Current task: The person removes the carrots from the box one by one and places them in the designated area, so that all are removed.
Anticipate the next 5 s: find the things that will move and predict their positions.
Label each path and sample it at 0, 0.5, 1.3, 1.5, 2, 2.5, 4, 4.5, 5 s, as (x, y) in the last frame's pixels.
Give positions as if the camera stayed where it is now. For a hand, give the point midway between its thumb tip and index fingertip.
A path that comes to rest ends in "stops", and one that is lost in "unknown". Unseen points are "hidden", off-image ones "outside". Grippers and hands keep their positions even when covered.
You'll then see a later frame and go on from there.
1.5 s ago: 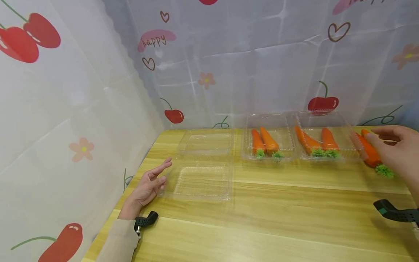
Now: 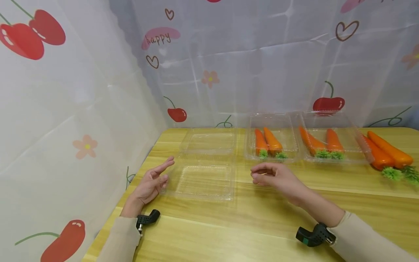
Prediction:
clear plastic clamshell box: (204, 164) (204, 164) (193, 160) (189, 158) (179, 157) (172, 157) stops
left hand: (172, 169) (172, 169) (161, 164) (156, 163) (146, 163) (137, 163) (125, 153) (126, 155) (157, 147)
right hand: (254, 174) (238, 170) (221, 167) (216, 165) (204, 163) (194, 163) (204, 170) (215, 177) (237, 181)

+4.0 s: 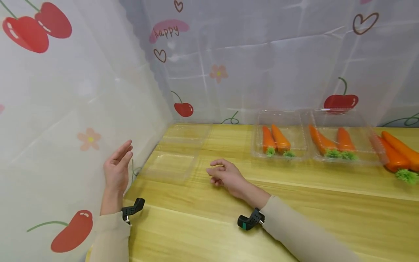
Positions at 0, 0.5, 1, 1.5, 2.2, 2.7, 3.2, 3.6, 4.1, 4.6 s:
clear plastic clamshell box: (280, 136) (280, 136) (280, 136) (280, 136) (280, 136) (280, 136) (280, 136) (279, 136) (277, 139) (273, 143)
light orange toy carrot: (280, 139) (280, 139) (280, 139) (280, 139) (280, 139) (280, 139) (280, 139) (279, 138) (274, 141) (269, 143)
dark orange toy carrot: (268, 139) (268, 139) (268, 139) (268, 139) (268, 139) (268, 139) (268, 139) (267, 140) (262, 144) (261, 150)
left hand: (132, 147) (133, 149) (164, 142) (209, 147) (241, 152) (250, 146) (254, 140) (254, 142) (254, 150) (255, 157)
right hand: (210, 167) (221, 174) (243, 178) (259, 181) (280, 170) (287, 162) (287, 160) (288, 160) (285, 163) (279, 169)

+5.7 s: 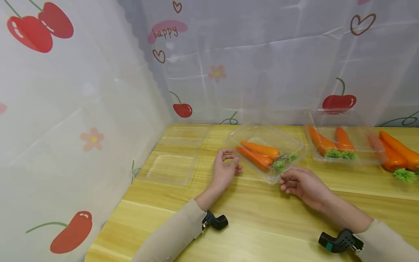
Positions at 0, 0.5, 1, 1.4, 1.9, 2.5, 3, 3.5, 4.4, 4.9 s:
clear plastic clamshell box: (266, 153) (267, 155) (268, 158) (270, 159) (271, 161) (269, 161) (270, 162) (269, 162) (271, 158) (271, 150)
light orange toy carrot: (262, 150) (263, 153) (264, 159) (263, 161) stops
dark orange toy carrot: (256, 158) (259, 163) (262, 169) (264, 172) stops
left hand: (238, 154) (229, 151) (231, 163) (233, 174) (233, 180) (233, 180) (233, 178) (233, 176) (230, 146) (231, 129)
right hand: (283, 176) (291, 178) (305, 178) (310, 170) (315, 179) (314, 188) (311, 186) (313, 185) (318, 149) (316, 122)

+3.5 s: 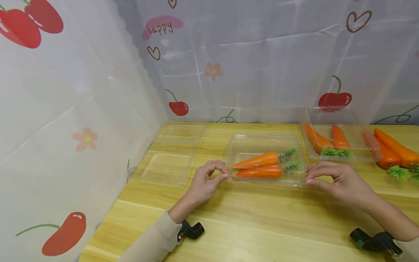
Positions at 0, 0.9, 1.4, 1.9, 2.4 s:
clear plastic clamshell box: (266, 160) (268, 157) (268, 149) (268, 144) hidden
left hand: (230, 175) (227, 145) (227, 127) (229, 113) unknown
right hand: (309, 183) (315, 147) (312, 120) (308, 102) unknown

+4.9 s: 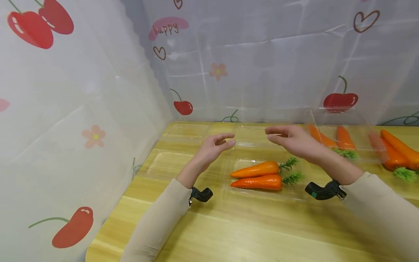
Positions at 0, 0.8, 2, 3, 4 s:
light orange toy carrot: (259, 170) (259, 170) (256, 172) (259, 160) (308, 142)
left hand: (237, 139) (234, 157) (231, 168) stops
right hand: (268, 134) (256, 149) (257, 171) (259, 162) (308, 140)

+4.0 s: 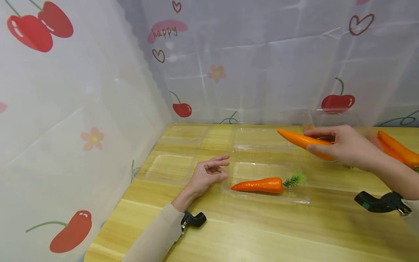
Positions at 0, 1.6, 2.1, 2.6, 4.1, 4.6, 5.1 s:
light orange toy carrot: (307, 143) hidden hidden (407, 137) hidden hidden hidden

